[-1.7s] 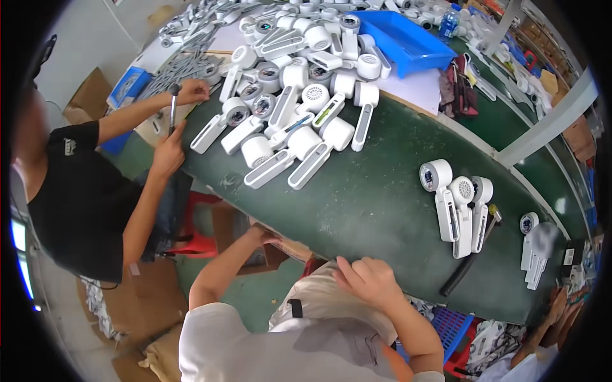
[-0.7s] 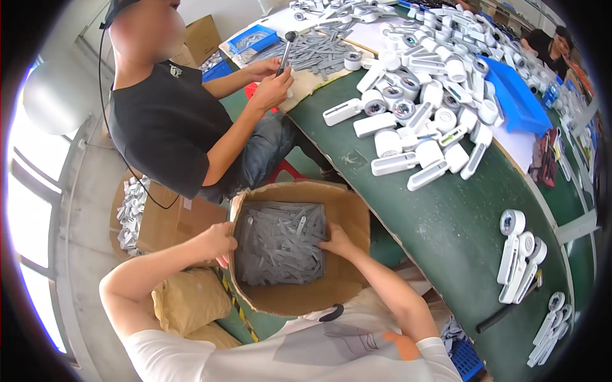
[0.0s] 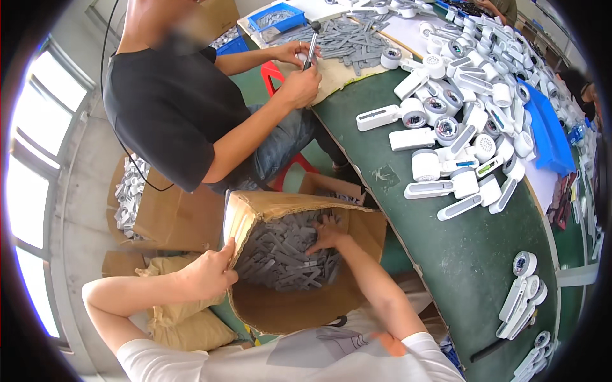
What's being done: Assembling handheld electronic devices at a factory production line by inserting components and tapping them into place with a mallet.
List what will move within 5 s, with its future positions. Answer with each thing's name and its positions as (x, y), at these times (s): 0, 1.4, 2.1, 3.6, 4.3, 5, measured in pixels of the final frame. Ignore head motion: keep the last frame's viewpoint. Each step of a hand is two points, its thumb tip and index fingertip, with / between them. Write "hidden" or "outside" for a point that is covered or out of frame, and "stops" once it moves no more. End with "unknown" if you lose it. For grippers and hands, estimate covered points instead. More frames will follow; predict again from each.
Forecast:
open cardboard box of grey strips: (301, 260) (323, 257) (327, 260) (320, 259) (308, 252) (303, 254)
handful of grey plastic strips: (308, 239) (306, 253) (304, 271) (493, 247) stops
left hand: (231, 276)/(226, 243) (250, 255)/(253, 221) (255, 253)/(262, 226) (253, 265)/(253, 233) (255, 272)/(252, 236) (266, 266)/(264, 232)
right hand: (310, 257)/(316, 221) (306, 271)/(304, 259) (294, 283)/(288, 271) (370, 282)/(367, 264) (302, 275)/(301, 244) (313, 280)/(311, 254)

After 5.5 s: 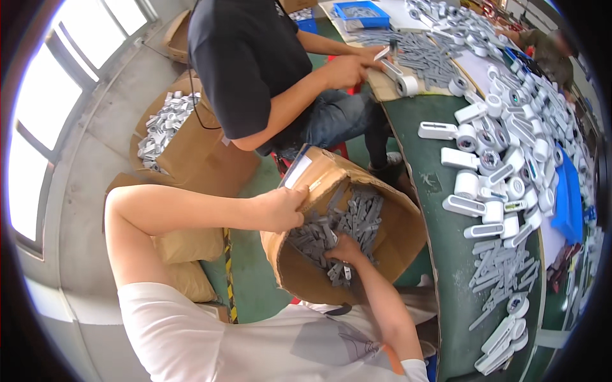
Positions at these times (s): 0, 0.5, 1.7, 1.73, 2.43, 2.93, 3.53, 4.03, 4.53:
open cardboard box of grey strips: (342, 227) (347, 226) (346, 229) (350, 229) (360, 224) (363, 216) (377, 234) (386, 261) hidden
handful of grey plastic strips: (330, 244) (326, 238) (362, 247) (372, 249) (511, 278) (504, 276) stops
left hand: (298, 218)/(298, 200) (295, 213)/(303, 185) (298, 196)/(306, 189) (298, 196)/(308, 189) (311, 179)/(318, 176) (317, 176)/(322, 172) (361, 205)/(357, 195) (415, 219)/(409, 225) (404, 258)/(407, 254)
right hand: (326, 256)/(330, 236) (326, 243)/(327, 232) (369, 257)/(363, 243) (378, 260)/(371, 244) (510, 281)/(508, 275) (502, 299)/(522, 289) (455, 322)/(464, 318) (454, 322)/(461, 320) (454, 323)/(460, 322)

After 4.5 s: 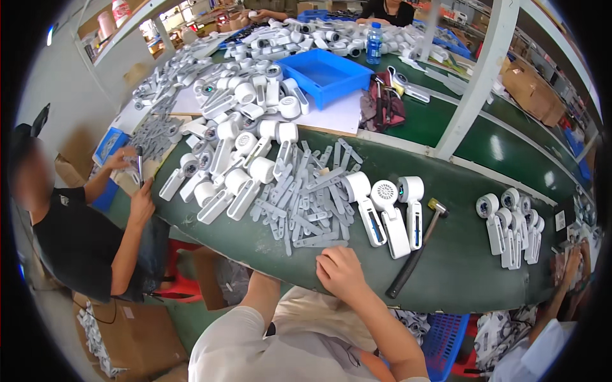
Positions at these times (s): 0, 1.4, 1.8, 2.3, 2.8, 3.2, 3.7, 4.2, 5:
yellow-tipped mallet with black handle: (417, 249) (417, 249) (417, 249) (417, 249) (417, 249) (418, 250) (441, 246) (393, 290) (369, 276)
white handheld fan: (365, 206) (365, 206) (360, 196) (352, 219) (350, 224) (332, 244) (341, 249) stops
grey plastic cover strip: hidden (329, 250) (352, 229) (342, 253) (330, 249) (320, 245) (307, 240) (317, 246) (320, 250)
left hand: (280, 260)/(282, 254) (338, 268)/(337, 235) (356, 235)/(353, 216) (344, 253)/(336, 232) (338, 248)/(329, 238) (305, 260)/(302, 242) (312, 249)/(320, 240) (325, 253)/(329, 242) (326, 251)/(326, 246)
right hand: (321, 265)/(319, 260) (333, 260)/(333, 255) (362, 226)/(373, 210) (345, 270)/(354, 246) (380, 299)/(381, 289) (397, 277)/(419, 257) (430, 276)/(445, 252) (386, 321)/(386, 303) (374, 308)/(380, 288)

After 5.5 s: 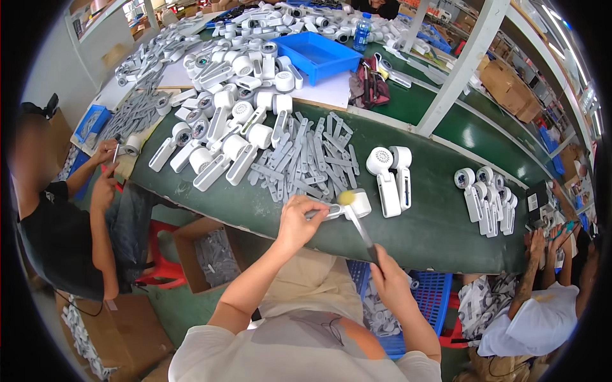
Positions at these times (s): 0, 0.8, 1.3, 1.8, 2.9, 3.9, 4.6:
yellow-tipped mallet with black handle: (363, 234) (355, 248) (332, 254) (350, 248) (381, 239) (396, 209) (413, 215)
white handheld fan: (338, 209) (341, 215) (341, 213) (339, 213) (338, 213) (271, 105) hidden
left hand: (323, 214)/(322, 209) (318, 231)/(311, 220) (319, 229)/(311, 218) (318, 229)/(311, 218) (317, 229)/(312, 217) (282, 129)/(276, 125) (383, 189)/(363, 167)
right hand: (375, 264)/(381, 242) (368, 279)/(370, 257) (352, 283)/(352, 260) (362, 280)/(364, 259) (384, 269)/(388, 249) (391, 237)/(392, 220) (397, 241)/(402, 224)

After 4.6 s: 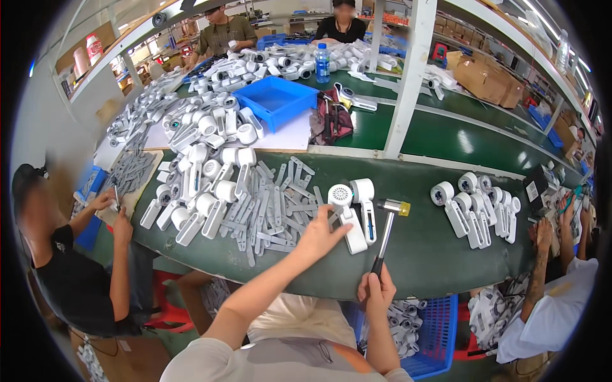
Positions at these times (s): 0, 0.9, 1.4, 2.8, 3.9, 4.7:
yellow-tipped mallet with black handle: (383, 246) (374, 252) (369, 276) (346, 278) (330, 290) (332, 293)
white handheld fan: (347, 217) (322, 252) (320, 256) stops
grey plastic cover strip: hidden (305, 248) (306, 257) (305, 262) (300, 266) (302, 267)
left hand: (348, 225)/(328, 205) (304, 253)/(305, 245) (306, 260)/(310, 250) (307, 266)/(300, 245) (296, 277)/(287, 268) (298, 277)/(289, 269)
right hand: (370, 275)/(374, 256) (369, 278)/(370, 259) (365, 303)/(366, 284) (361, 307)/(363, 286) (346, 317)/(348, 296) (348, 321)/(349, 301)

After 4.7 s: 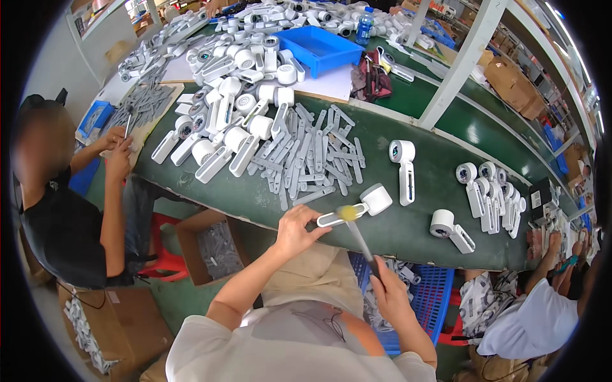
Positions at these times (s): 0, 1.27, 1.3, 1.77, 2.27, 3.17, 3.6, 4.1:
yellow-tipped mallet with black handle: (363, 247) (381, 236) (383, 236) (413, 226) (492, 230) (446, 198) (424, 194) (419, 230)
white handheld fan: (357, 208) (357, 207) (357, 207) (341, 188) (184, 96) (155, 130) stops
white handheld fan: (451, 230) (451, 230) (451, 230) (451, 230) (451, 230) (415, 198) (406, 203) (397, 209)
grey plastic cover strip: (333, 218) (339, 213) (340, 213) (327, 195) hidden hidden hidden hidden
left hand: (327, 228)/(320, 218) (325, 225)/(320, 215) (326, 226)/(321, 214) (317, 204)/(326, 185) (179, 109)/(177, 94) (502, 289)/(522, 315) (498, 285)/(508, 273) (378, 234)/(373, 217)
right hand: (375, 279)/(380, 257) (385, 270)/(393, 249) (388, 269)/(395, 249) (407, 256)/(413, 240) (478, 252)/(486, 242) (426, 248)/(424, 238) (409, 243)/(407, 229) (412, 248)/(413, 234)

